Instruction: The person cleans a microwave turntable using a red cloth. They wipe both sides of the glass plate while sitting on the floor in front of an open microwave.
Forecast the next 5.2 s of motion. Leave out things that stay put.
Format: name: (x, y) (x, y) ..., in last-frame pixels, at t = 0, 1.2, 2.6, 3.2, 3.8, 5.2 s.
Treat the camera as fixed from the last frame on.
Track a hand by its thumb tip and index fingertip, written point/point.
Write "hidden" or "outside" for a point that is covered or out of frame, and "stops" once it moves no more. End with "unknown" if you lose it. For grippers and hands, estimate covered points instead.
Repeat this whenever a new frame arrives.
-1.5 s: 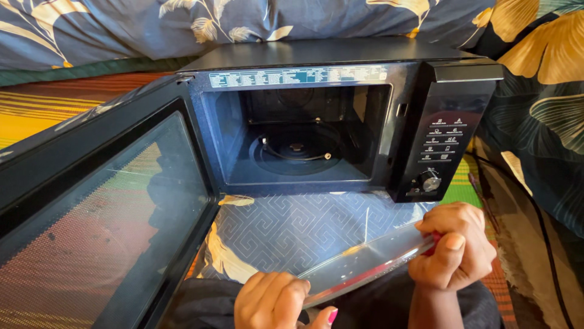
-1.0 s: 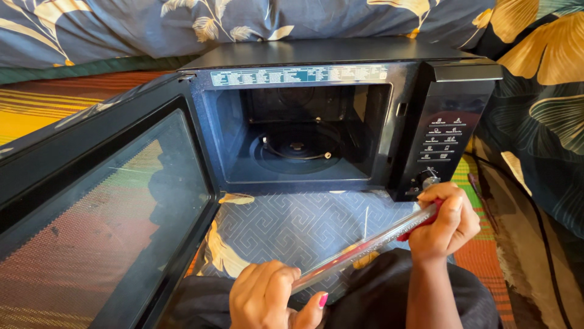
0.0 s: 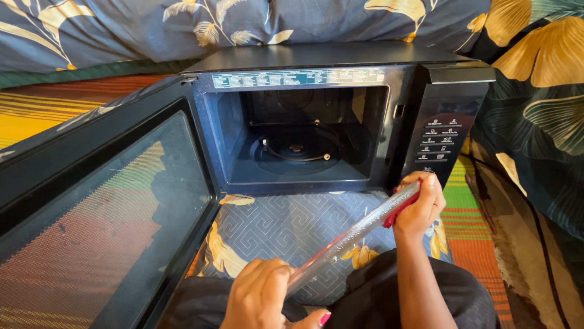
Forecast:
round glass turntable plate: (345, 241) (311, 223) (308, 226) (315, 234) (312, 234) (357, 243)
red cloth: (401, 208) (359, 211) (280, 289) (339, 213) (366, 183) (372, 231)
left hand: (328, 312)/(290, 279) (282, 275)/(260, 233) (260, 273)/(266, 206) (293, 280)/(287, 223) (310, 299)/(278, 221) (335, 282)/(306, 242)
right hand: (434, 178)/(408, 181) (351, 209)/(381, 187) (276, 295)/(283, 260) (338, 226)/(352, 177) (362, 187)/(370, 169) (368, 250)/(388, 194)

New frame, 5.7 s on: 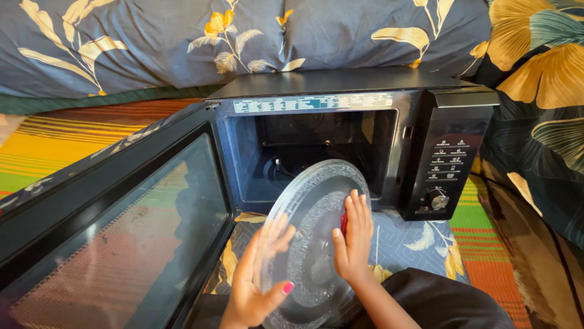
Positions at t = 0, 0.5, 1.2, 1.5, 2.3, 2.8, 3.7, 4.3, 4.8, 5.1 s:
round glass turntable plate: (313, 247) (301, 241) (317, 241) (344, 243) (367, 257) (306, 239) (331, 264) (346, 286) (349, 260) (328, 250)
red cloth: (344, 224) (323, 242) (311, 284) (338, 270) (392, 216) (367, 226) (421, 273) (455, 300) (436, 234) (404, 229)
left hand: (291, 283)/(270, 221) (263, 258)/(248, 214) (281, 288)/(273, 223) (316, 288)/(317, 261) (364, 299)/(345, 276) (263, 262)/(252, 211) (220, 229)/(256, 225) (238, 238)/(268, 223) (241, 240)/(261, 216) (227, 239)/(241, 207)
right hand: (337, 229)/(351, 198) (311, 256)/(325, 224) (281, 309)/(278, 293) (316, 304)/(320, 297) (399, 206)/(401, 181) (381, 205)/(369, 200) (446, 247)/(434, 244) (463, 311)/(469, 297) (481, 244)/(453, 194) (391, 211)/(391, 192)

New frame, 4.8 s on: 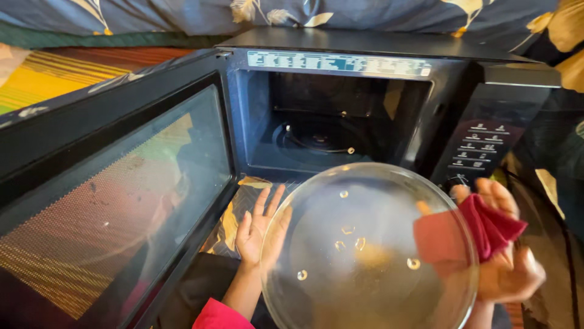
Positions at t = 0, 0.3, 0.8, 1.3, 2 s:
round glass turntable plate: (360, 247) (335, 233) (329, 228) (330, 224) (331, 222)
red cloth: (467, 230) (421, 219) (399, 204) (396, 201) (391, 198)
left hand: (244, 212)/(267, 189) (229, 209)/(247, 177) (273, 220)/(261, 176) (289, 220)/(268, 180) (290, 214)/(271, 179)
right hand: (525, 248)/(493, 187) (410, 198)/(411, 179) (387, 195)/(398, 188) (385, 192)/(396, 184) (381, 192)/(393, 184)

